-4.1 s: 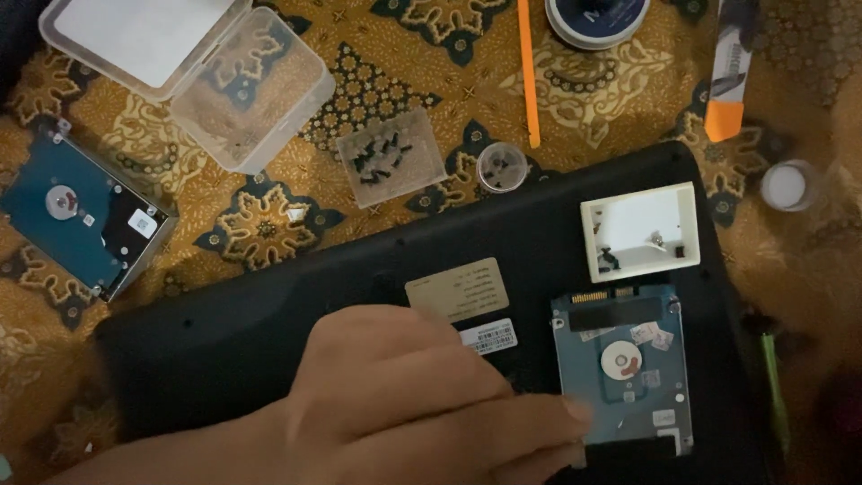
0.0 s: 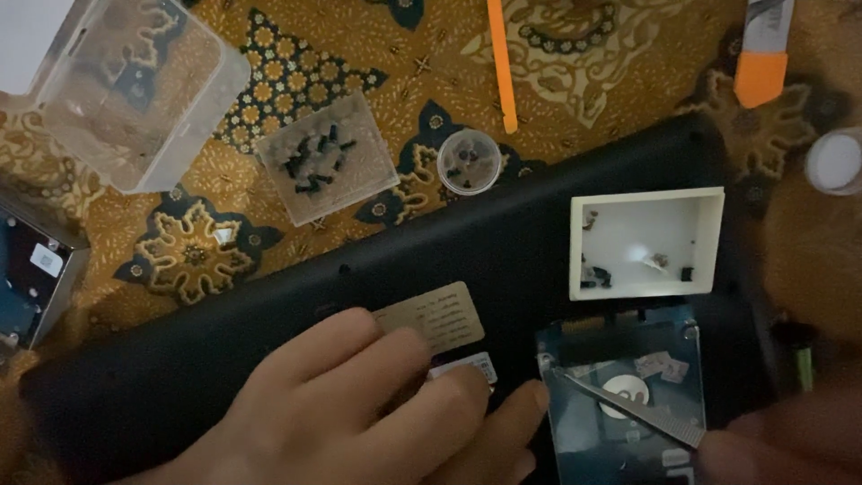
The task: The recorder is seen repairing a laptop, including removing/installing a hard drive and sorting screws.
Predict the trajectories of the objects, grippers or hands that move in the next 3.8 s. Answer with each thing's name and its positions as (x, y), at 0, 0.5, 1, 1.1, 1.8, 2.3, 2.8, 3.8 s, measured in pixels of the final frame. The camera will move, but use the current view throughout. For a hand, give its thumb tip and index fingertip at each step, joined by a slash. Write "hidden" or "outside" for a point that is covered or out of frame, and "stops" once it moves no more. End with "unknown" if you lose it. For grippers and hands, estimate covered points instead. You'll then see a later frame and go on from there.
blue hard drive with several stickers: (625, 401) (623, 403) (604, 428) (603, 407) (594, 405) (602, 408) (605, 404) (602, 392)
left hand: (515, 464)/(538, 404) (501, 448)/(555, 408) (526, 443)/(561, 395) (519, 441)/(558, 398) (493, 440)/(522, 405) (489, 448)/(527, 406) (515, 444)/(528, 407) (461, 458)/(522, 413)

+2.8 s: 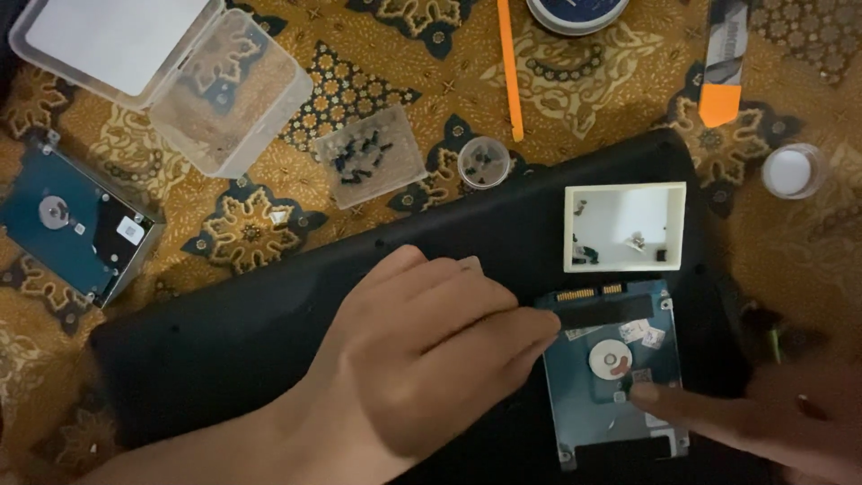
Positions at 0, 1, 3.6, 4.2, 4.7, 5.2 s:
blue hard drive with several stickers: (614, 373) (611, 364) (595, 374) (589, 372) stops
green precision screwdriver: (776, 348) (776, 348) (786, 265) (760, 316) (759, 315) (738, 303)
left hand: (537, 360)/(548, 324) (488, 386)/(542, 341) (513, 457)/(536, 415) (506, 438)/(526, 351) stops
right hand: (630, 372)/(657, 376) (639, 375)/(645, 362) (828, 276)/(849, 271) (752, 274)/(766, 289) (751, 273)/(760, 296) (743, 263)/(760, 281)

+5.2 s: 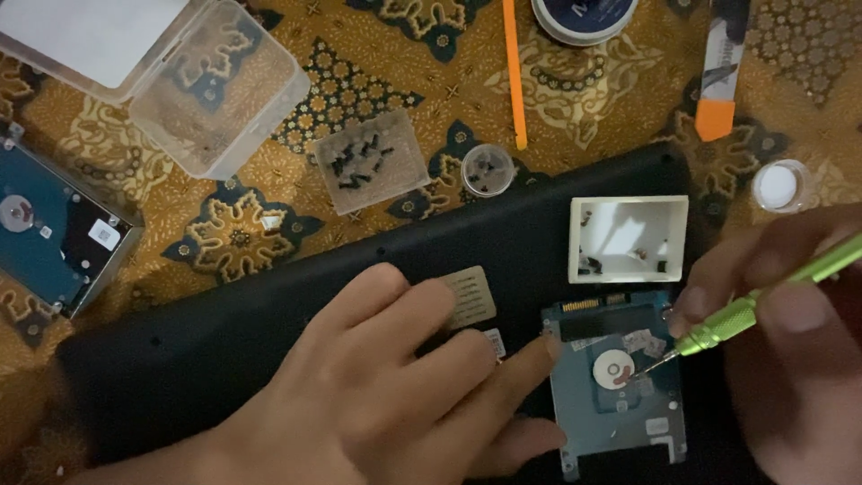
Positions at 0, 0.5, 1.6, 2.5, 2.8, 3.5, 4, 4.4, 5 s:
blue hard drive with several stickers: (616, 381) (615, 380) (616, 379) (617, 384) (622, 396) (647, 477) (623, 450) (619, 423) (607, 412)
green precision screwdriver: (752, 309) (752, 301) (736, 322) (719, 319) (709, 343) (686, 430) (664, 396) (677, 416) (676, 439)
left hand: (541, 452)/(547, 357) (532, 447)/(548, 360) (536, 451)/(543, 368) (529, 444)/(545, 359) (540, 449)/(549, 369) outside/(574, 449) outside/(560, 424) outside/(552, 406) (536, 472)/(555, 392)
right hand: (765, 271)/(770, 287) (754, 269)/(772, 273) (684, 319)/(730, 282) (664, 320)/(686, 282) (661, 345)/(694, 292) (636, 444)/(701, 381) (643, 410)/(610, 365) (643, 436)/(627, 388) (597, 444)/(612, 461)

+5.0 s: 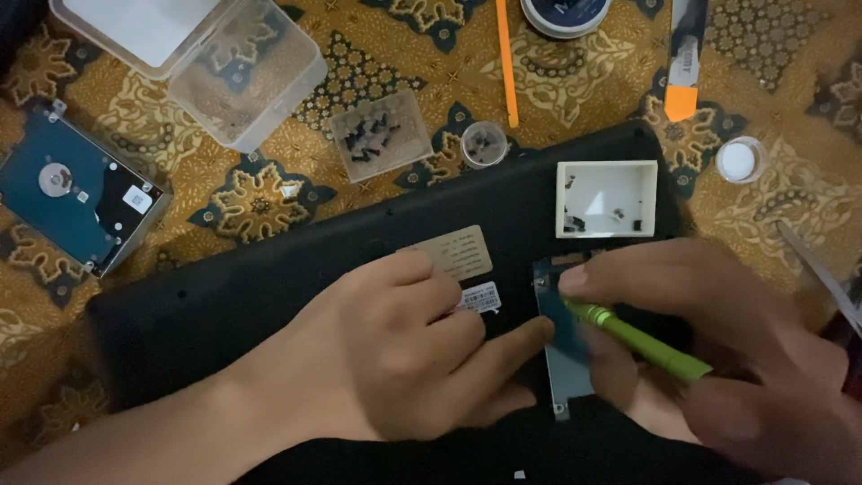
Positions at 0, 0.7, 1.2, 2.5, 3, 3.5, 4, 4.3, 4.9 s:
blue hard drive with several stickers: (582, 337) (590, 343) (597, 344) (599, 336) (601, 333) (598, 332) (596, 342) (592, 351) (598, 345)
green precision screwdriver: (636, 339) (629, 303) (630, 305) (652, 286) (650, 297) (651, 324) (594, 308) (613, 337) (620, 303)
left hand: (523, 395)/(538, 324) (527, 403)/(541, 329) (525, 413)/(537, 334) (527, 407)/(537, 326) (526, 400)/(538, 326) (527, 400)/(540, 324) (518, 403)/(533, 332) (516, 410)/(526, 339) (518, 409)/(535, 332)
right hand: (574, 363)/(583, 351) (593, 324)/(597, 274) (596, 345)/(582, 298) (615, 312)/(599, 263) (613, 319)/(597, 261) (640, 349)/(586, 284) (616, 362)/(569, 287) (586, 390)/(578, 340) (572, 337)/(597, 296)

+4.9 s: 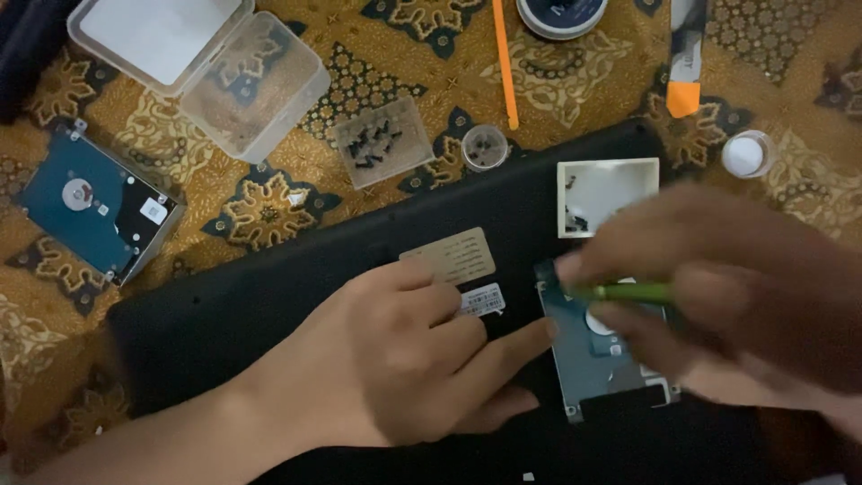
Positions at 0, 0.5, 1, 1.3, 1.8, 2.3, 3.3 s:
green precision screwdriver: (626, 291) (612, 306) (612, 295) (595, 299) (598, 315) (603, 299) (766, 312)
left hand: (526, 398)/(542, 321) (532, 392)/(547, 315) (524, 386)/(532, 314) (522, 389)/(525, 329) (522, 405)/(535, 323) (523, 403)/(536, 316) (521, 398)/(536, 325)
right hand: (581, 327)/(600, 282) (600, 358)/(607, 341) (612, 297)/(619, 226) (575, 359)/(581, 324) (620, 358)/(574, 297) (591, 336)/(560, 278) (735, 318)/(675, 272)

